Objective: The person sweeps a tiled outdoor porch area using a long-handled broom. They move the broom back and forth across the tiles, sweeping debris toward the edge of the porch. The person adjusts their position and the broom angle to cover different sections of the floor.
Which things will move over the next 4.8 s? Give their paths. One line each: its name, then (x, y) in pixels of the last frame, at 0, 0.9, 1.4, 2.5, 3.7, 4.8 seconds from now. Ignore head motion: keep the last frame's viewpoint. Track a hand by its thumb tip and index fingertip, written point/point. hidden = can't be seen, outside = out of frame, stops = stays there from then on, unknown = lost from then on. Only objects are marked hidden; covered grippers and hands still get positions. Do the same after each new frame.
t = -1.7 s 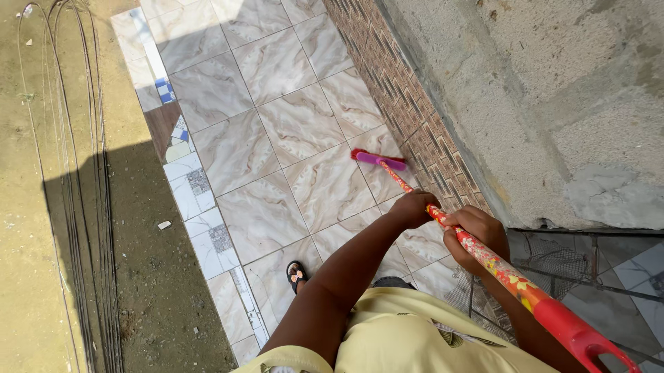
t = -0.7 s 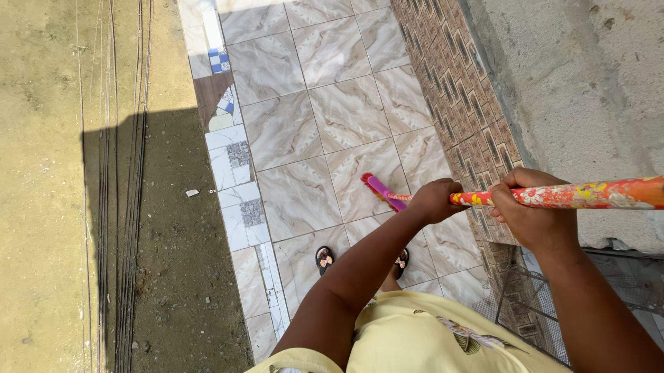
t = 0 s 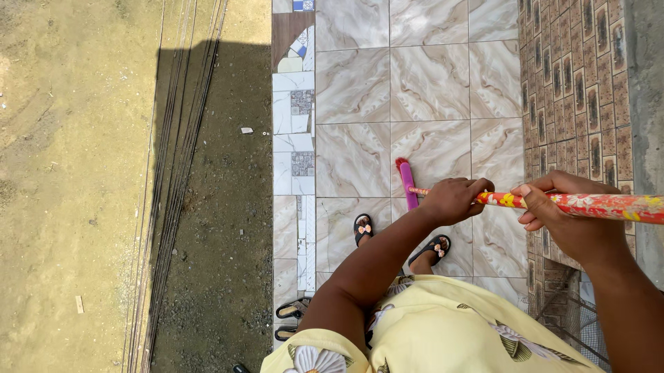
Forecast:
long-handled broom with red floral handle and purple head: (496, 199) (458, 166) (416, 169) (629, 263) (642, 329) outside
left hand: (483, 208)/(488, 189) (455, 173)/(456, 162) (412, 171)/(410, 163) (590, 263)/(605, 234) (606, 309)/(615, 291) (650, 308)/(655, 295)
right hand: (524, 191)/(524, 194) (532, 132)/(529, 152) (474, 162)/(472, 167) outside outside outside

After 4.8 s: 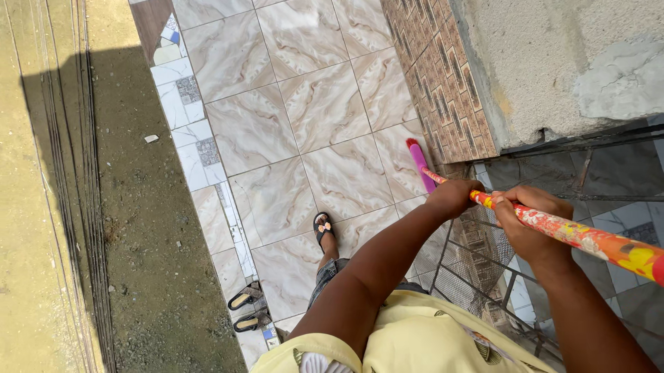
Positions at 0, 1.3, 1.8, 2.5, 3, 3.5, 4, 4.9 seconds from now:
long-handled broom with red floral handle and purple head: (480, 198) (393, 190) (392, 178) (315, 195) (292, 198) (270, 208) (204, 202) (180, 175)
left hand: (478, 205)/(480, 194) (396, 189)/(390, 179) (393, 182)/(390, 176) (315, 196)/(312, 189) (303, 200)/(302, 194) (277, 213)/(276, 207) (220, 210)/(210, 203) (216, 171)/(211, 171)
right hand: (500, 196)/(501, 200) (430, 165)/(426, 169) (436, 159)/(432, 162) (349, 186)/(346, 187) (311, 179)/(313, 186) (285, 182)/(284, 187) (224, 165)/(216, 174) (151, 182)/(145, 180)

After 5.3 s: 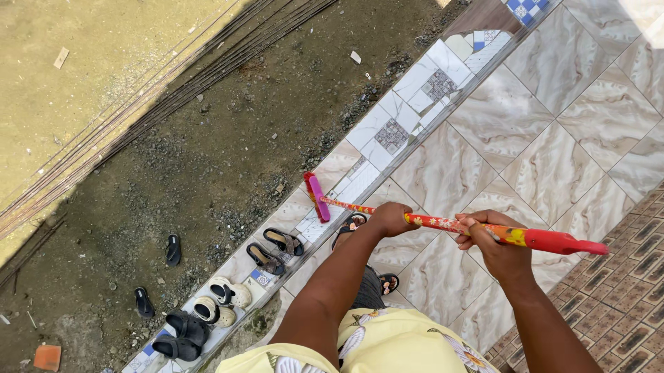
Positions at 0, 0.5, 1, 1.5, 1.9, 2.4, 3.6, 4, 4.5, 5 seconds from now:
long-handled broom with red floral handle and purple head: (420, 220) (442, 187) (419, 215) (448, 201) (422, 227) (406, 234) (439, 185) (410, 205) (397, 225) (346, 262)
left hand: (422, 227)/(409, 222) (457, 182)/(440, 179) (429, 206)/(411, 212) (446, 202)/(443, 199) (419, 231)/(413, 227) (402, 241)/(398, 232) (454, 185)/(434, 182) (421, 201)/(401, 208) (390, 232)/(385, 224) (338, 258)/(330, 248)
right hand: (469, 220)/(460, 219) (457, 236)/(455, 225) (454, 234)/(453, 233) (482, 216)/(484, 219) (465, 237)/(462, 241) (452, 242)/(449, 246) (453, 211)/(455, 207) (432, 216)/(436, 216) (443, 233)/(439, 235) (387, 301)/(385, 294)

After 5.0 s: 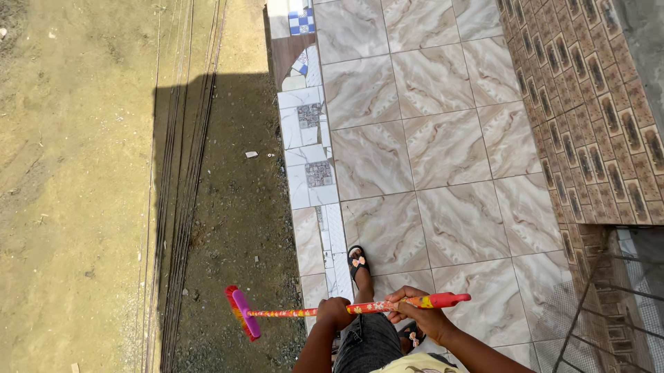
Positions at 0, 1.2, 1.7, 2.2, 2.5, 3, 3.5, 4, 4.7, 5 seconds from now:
long-handled broom with red floral handle and purple head: (357, 309) (545, 301) (563, 302) (574, 326) (599, 354) outside outside outside (571, 365) outside
left hand: (358, 313)/(348, 312) (527, 291)/(531, 272) (540, 305)/(543, 285) (552, 318)/(560, 306) (574, 335)/(572, 326) outside outside outside/(589, 358) (567, 358)/(541, 349) outside/(643, 358)
right hand: (397, 302)/(392, 300) outside/(568, 362) (574, 372)/(582, 366) outside/(604, 370) outside outside outside outside outside outside

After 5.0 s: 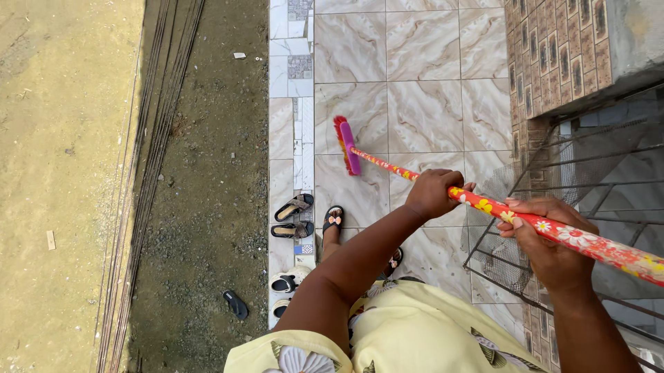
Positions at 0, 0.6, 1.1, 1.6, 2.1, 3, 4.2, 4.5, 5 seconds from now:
long-handled broom with red floral handle and purple head: (467, 197) (528, 215) (482, 227) (449, 197) (495, 188) (379, 144) (322, 105) (326, 108) (330, 97)
left hand: (474, 190)/(456, 191) (468, 269)/(476, 237) (461, 240)/(467, 204) (459, 211)/(455, 194) (485, 196)/(475, 188) (370, 142)/(369, 134) (334, 113)/(329, 119) (330, 125)/(328, 125) (338, 112)/(332, 116)
right hand: (520, 221)/(517, 211) (521, 247)/(526, 238) (453, 242)/(471, 238) (437, 215)/(454, 214) (527, 174)/(526, 191) (415, 151)/(408, 145) (331, 97)/(325, 93) (337, 91)/(333, 88) (349, 77)/(346, 76)

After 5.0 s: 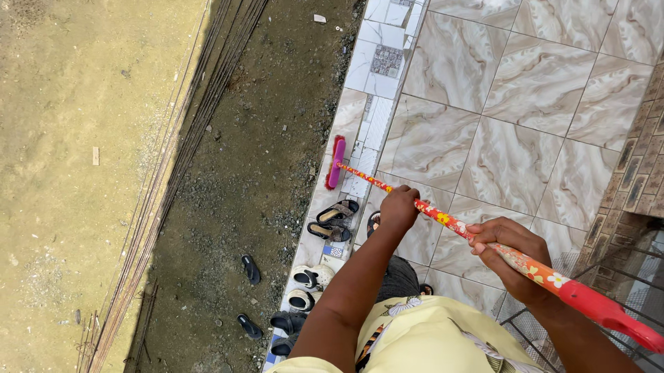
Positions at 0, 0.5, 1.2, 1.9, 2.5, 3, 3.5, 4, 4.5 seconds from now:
long-handled broom with red floral handle and purple head: (430, 211) (433, 262) (489, 356) outside outside (630, 322) (584, 169) (421, 124) (389, 158)
left hand: (427, 206)/(416, 204) (418, 249)/(414, 238) (458, 305)/(443, 296) outside (525, 326)/(535, 302) (493, 287)/(497, 262) (448, 201)/(431, 184) (411, 201)/(389, 199) (387, 184)/(369, 192)
right hand: (480, 249)/(477, 247) (489, 331)/(486, 330) outside outside outside (662, 348)/(656, 334) (644, 163)/(628, 159) (445, 91)/(434, 97) (384, 112)/(382, 118)

